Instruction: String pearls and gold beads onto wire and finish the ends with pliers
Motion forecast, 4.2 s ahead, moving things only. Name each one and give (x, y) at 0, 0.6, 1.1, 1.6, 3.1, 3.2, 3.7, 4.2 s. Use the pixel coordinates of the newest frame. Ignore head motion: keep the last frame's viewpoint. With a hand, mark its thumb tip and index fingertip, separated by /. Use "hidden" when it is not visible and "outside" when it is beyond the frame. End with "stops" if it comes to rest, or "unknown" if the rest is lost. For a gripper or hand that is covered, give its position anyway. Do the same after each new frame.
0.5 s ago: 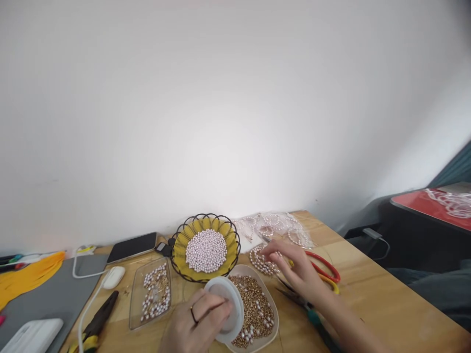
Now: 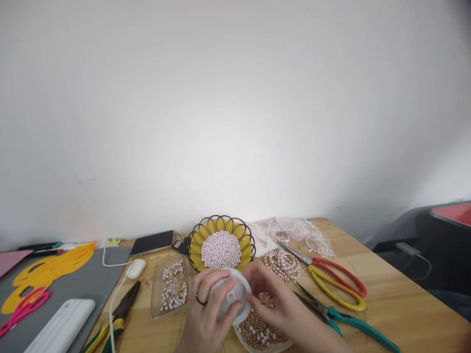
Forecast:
white plastic wire spool: (230, 297) (244, 304) (242, 307) (249, 327) (240, 318) (241, 319) (249, 324) (249, 312)
left hand: (233, 297)/(233, 280) (238, 298)/(236, 279) (234, 296)/(235, 280) (238, 306)/(246, 286) (233, 291)/(241, 290) (234, 293)/(242, 291) (250, 308)/(252, 288) outside/(246, 280)
right hand: (246, 295)/(242, 286) (254, 280)/(255, 290) (253, 275)/(255, 287) (257, 269)/(258, 281) (265, 259)/(256, 252) (258, 266)/(249, 262) (263, 264)/(251, 277) (270, 260)/(256, 267)

